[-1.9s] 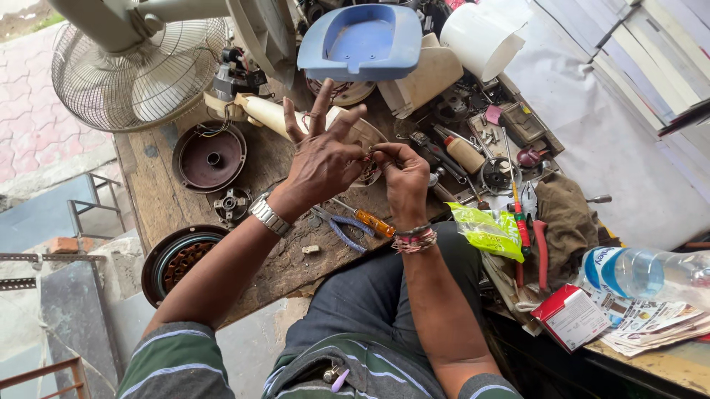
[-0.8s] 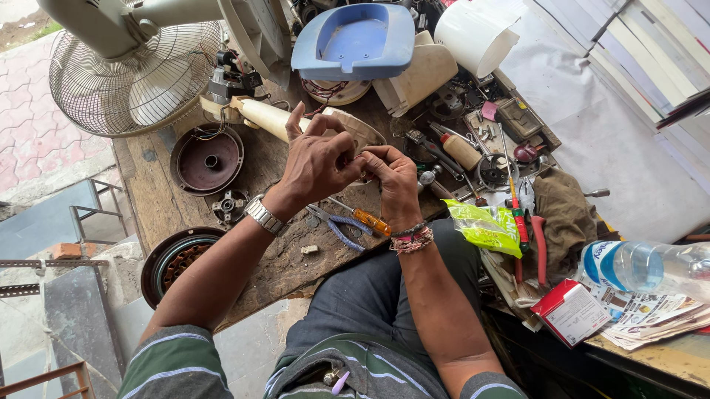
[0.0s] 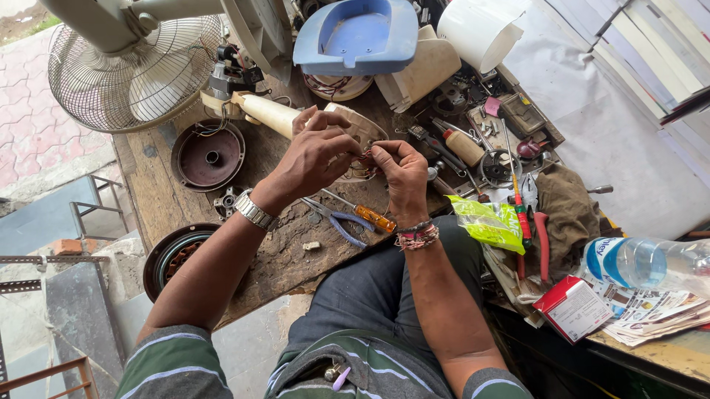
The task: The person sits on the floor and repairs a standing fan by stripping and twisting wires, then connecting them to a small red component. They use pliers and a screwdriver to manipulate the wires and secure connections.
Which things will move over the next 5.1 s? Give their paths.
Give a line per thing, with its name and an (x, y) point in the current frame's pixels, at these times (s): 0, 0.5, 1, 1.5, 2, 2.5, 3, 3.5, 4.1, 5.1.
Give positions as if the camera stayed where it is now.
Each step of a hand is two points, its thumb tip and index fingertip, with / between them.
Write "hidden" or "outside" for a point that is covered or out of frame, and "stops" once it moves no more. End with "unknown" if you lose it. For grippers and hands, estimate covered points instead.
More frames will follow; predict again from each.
left hand: (354, 160)/(358, 154) (354, 154)/(360, 141) (361, 167)/(362, 147) (358, 149)/(357, 143) (359, 165)/(360, 150) (354, 152)/(358, 146) (355, 154)/(366, 142) (356, 151)/(361, 138) (353, 141)/(353, 132) (356, 150)/(352, 153)
right hand: (376, 148)/(374, 144) (370, 155)/(362, 145) (374, 152)/(369, 148) (365, 157)/(365, 151) (363, 160)/(362, 155) (366, 159)/(365, 154) (359, 153)/(363, 145) (364, 150)/(360, 143) (362, 155)/(360, 147) (380, 146)/(379, 139)

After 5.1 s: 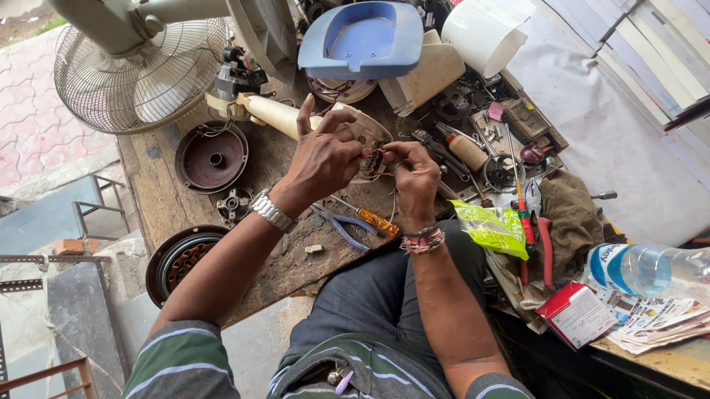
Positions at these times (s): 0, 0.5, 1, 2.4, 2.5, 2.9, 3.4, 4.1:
left hand: (361, 156)/(358, 159) (365, 162)/(358, 153) (360, 158)/(361, 154) (363, 158)/(360, 156) (361, 158)/(358, 158) (364, 155)/(366, 146) (363, 157)/(361, 151) (365, 156)/(366, 148)
right hand: (385, 152)/(385, 145) (389, 155)/(387, 150) (372, 156)/(375, 148) (371, 160)/(372, 147) (368, 158)/(369, 145) (370, 160)/(368, 148) (376, 156)/(370, 147) (369, 163)/(366, 154)

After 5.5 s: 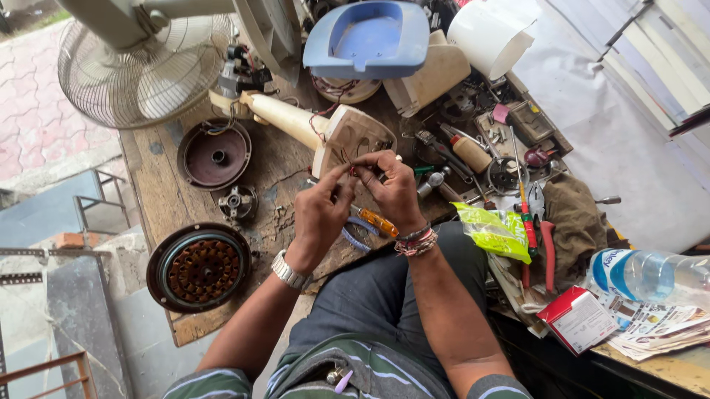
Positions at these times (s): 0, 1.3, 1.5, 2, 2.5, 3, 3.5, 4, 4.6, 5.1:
bunch of thin red and black wires: (353, 168) (356, 158) (356, 161) (360, 158) (360, 161) (359, 158) (359, 156) stops
left hand: (352, 180)/(348, 161) (352, 160)/(359, 161) (351, 161)/(357, 166) (354, 161)/(357, 163) (356, 171)/(360, 163) (355, 164)/(357, 160) stops

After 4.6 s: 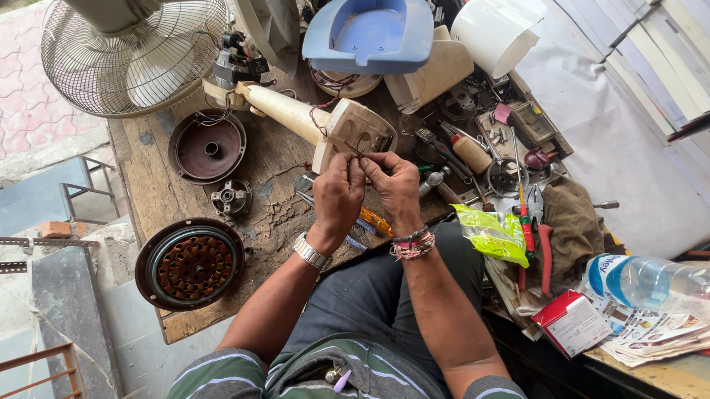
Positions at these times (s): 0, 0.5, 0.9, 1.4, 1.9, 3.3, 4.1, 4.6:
left hand: (359, 159)/(357, 159) (358, 159)/(352, 149) (358, 160)/(358, 153) (358, 163)/(357, 156) (359, 158)/(355, 158) (354, 160)/(347, 156) (358, 140)/(352, 140) (355, 125)/(343, 129)
right hand: (363, 161)/(361, 156) (362, 158)/(367, 160) (363, 162)/(364, 163) (367, 160)/(364, 159) (364, 159)/(362, 158) (371, 150)/(368, 147) (364, 162)/(381, 132) (376, 152)/(371, 145)

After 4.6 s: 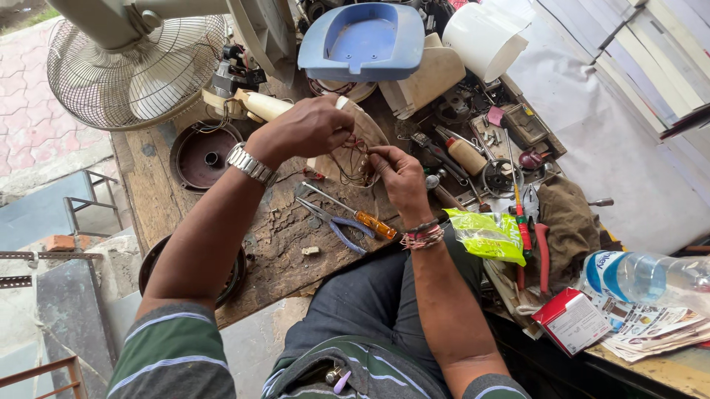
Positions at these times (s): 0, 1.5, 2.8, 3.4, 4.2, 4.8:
bunch of thin red and black wires: (357, 154) (357, 143) stops
left hand: (349, 131)/(337, 136) (353, 127)/(350, 129) (357, 133)/(372, 119) (353, 143)/(370, 131) (351, 155)/(371, 130) (362, 146)/(348, 135)
right hand: (371, 157)/(366, 151) (359, 144)/(364, 130) (361, 143)/(362, 136) (372, 137)/(366, 133) (374, 136)/(371, 134) (374, 144)/(371, 140)

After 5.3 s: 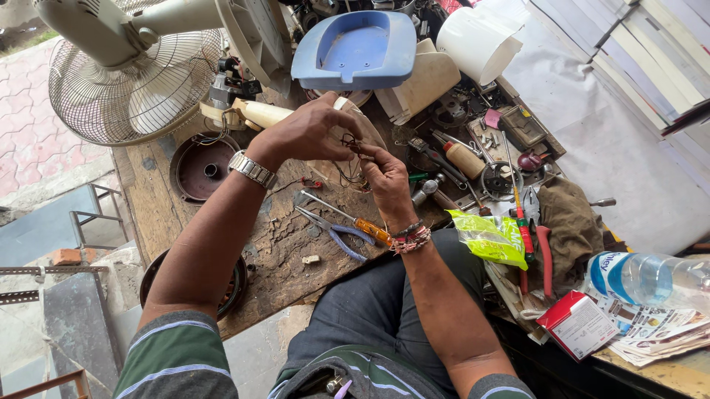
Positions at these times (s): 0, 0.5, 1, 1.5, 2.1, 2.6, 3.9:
bunch of thin red and black wires: (352, 150) (352, 154) (353, 152) (355, 153) (348, 155) (357, 157) (343, 164)
left hand: (352, 159)/(359, 140) (352, 145)/(355, 138) (349, 161)/(358, 147) (349, 157)/(347, 144) (351, 156)/(348, 143) (358, 153)/(362, 124) (346, 179)/(345, 178)
right hand: (362, 160)/(356, 146) (359, 160)/(354, 158) (365, 155)/(360, 151) (364, 162)/(367, 150) (349, 154)/(350, 145) (365, 146)/(361, 147) (354, 170)/(341, 171)

